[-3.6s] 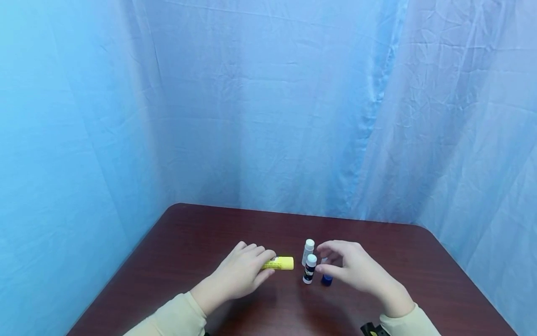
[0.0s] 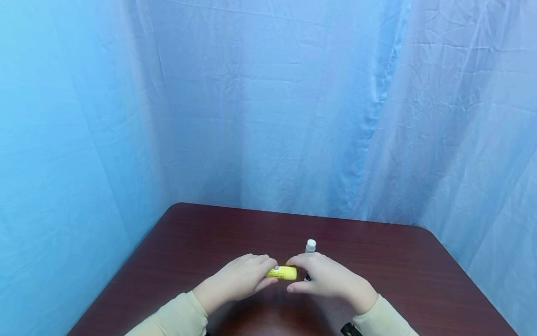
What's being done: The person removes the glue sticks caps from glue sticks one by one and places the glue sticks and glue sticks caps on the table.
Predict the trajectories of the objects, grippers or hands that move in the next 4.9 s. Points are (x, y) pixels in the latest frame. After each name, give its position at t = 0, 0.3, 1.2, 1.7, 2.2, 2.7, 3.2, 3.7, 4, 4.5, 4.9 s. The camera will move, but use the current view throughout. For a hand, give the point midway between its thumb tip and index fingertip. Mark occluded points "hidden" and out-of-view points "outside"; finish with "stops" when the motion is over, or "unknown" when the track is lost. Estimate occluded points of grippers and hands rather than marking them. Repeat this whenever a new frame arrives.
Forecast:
right hand: (288, 282) (288, 284) (292, 290) (294, 287) (294, 286) (296, 286) stops

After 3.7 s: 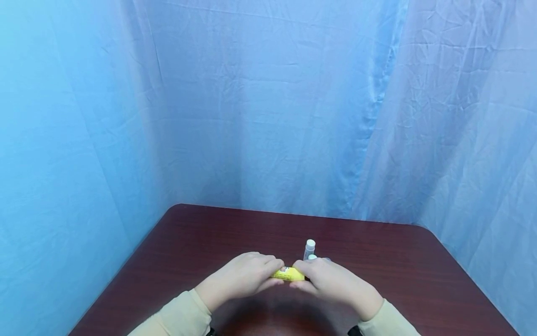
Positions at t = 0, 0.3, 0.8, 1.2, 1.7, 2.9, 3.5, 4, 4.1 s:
yellow glue stick: (281, 273) (281, 273) (282, 273) (282, 273) (284, 273) (280, 273) (280, 273) (245, 255) (252, 258)
yellow glue stick cap: (298, 274) (298, 274) (298, 274) (299, 275) (301, 275) (298, 274) (298, 275) (331, 262) (326, 260)
left hand: (281, 277) (282, 277) (282, 277) (282, 277) (284, 275) (280, 280) (282, 281) (252, 259) (253, 262)
right hand: (297, 284) (297, 283) (298, 283) (299, 284) (299, 285) (297, 283) (299, 283) (328, 271) (325, 270)

